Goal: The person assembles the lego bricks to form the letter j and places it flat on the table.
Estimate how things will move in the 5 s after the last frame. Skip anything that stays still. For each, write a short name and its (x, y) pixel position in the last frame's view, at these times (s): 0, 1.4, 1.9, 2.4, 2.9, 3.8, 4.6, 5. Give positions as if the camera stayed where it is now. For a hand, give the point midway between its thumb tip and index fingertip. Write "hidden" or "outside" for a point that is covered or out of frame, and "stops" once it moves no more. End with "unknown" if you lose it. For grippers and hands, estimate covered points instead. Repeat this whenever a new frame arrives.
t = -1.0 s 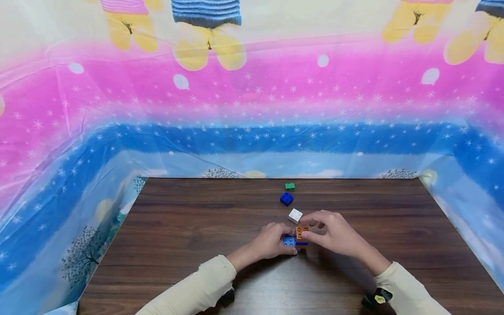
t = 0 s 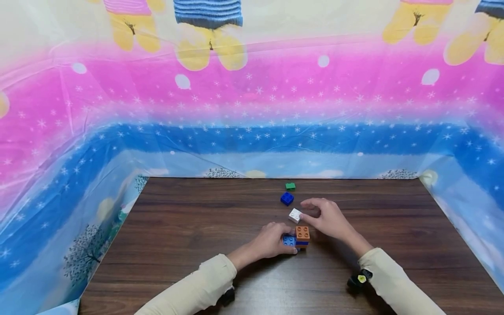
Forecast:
white square lego brick: (295, 215) (295, 214) (296, 214) (299, 215) (302, 212) (306, 211) (305, 220) (304, 226)
right hand: (293, 208) (288, 212) (289, 213) (290, 212) (294, 211) (298, 209) (296, 217) (294, 222)

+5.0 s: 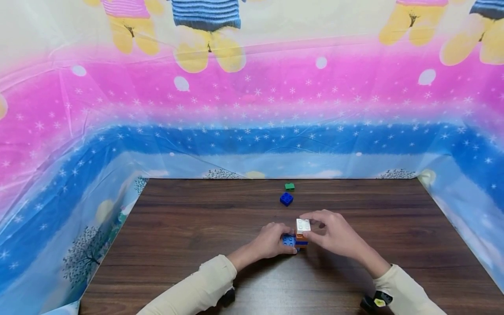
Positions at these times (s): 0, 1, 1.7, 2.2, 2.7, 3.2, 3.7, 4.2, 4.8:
right hand: (293, 222) (294, 227) (294, 229) (294, 229) (293, 228) (295, 215) (291, 204) (287, 200) (282, 196)

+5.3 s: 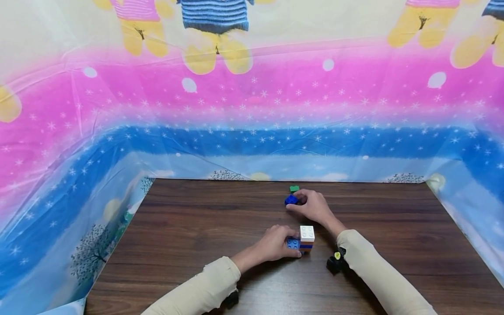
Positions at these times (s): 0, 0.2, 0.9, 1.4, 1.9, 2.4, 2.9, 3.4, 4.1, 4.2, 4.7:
dark blue square lego brick: (291, 200) (292, 200) (293, 201) (297, 200) (301, 195) (307, 194) (311, 198) (310, 209) (307, 222) (308, 223) (308, 227)
right hand: (284, 198) (283, 198) (285, 198) (288, 196) (292, 192) (298, 192) (300, 195) (299, 205) (298, 219) (298, 220) (298, 223)

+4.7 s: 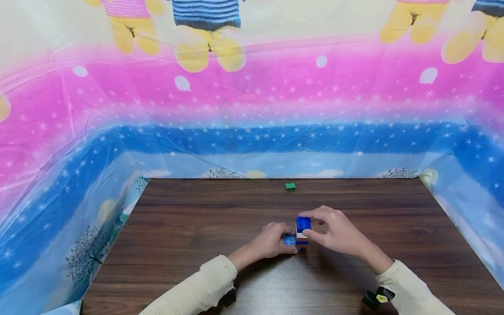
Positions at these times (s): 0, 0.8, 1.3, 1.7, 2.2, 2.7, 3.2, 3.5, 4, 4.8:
white square lego brick: (301, 234) (301, 234) (301, 234) (301, 234) (300, 236) (299, 237) (299, 237) (299, 236) (299, 227) (298, 211)
dark blue square lego brick: (303, 224) (304, 225) (303, 226) (304, 225) (304, 225) (304, 225) (304, 225) (303, 225) (302, 217) (299, 202)
left hand: (291, 239) (291, 239) (290, 239) (290, 239) (290, 239) (289, 238) (278, 237) (276, 236) (274, 233) (274, 226)
right hand: (294, 220) (294, 222) (294, 223) (294, 223) (294, 224) (292, 226) (292, 225) (292, 224) (292, 216) (293, 203)

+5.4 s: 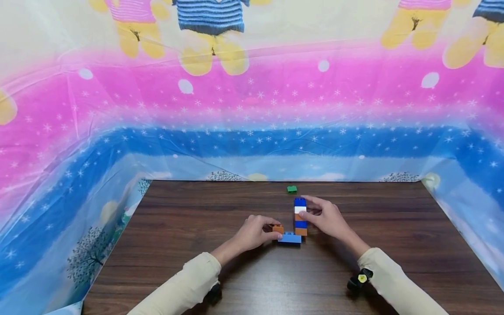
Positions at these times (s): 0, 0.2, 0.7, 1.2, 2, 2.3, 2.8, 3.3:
right hand: (294, 202) (293, 202) (293, 201) (292, 201) (294, 202) (297, 195) (291, 187) (284, 186)

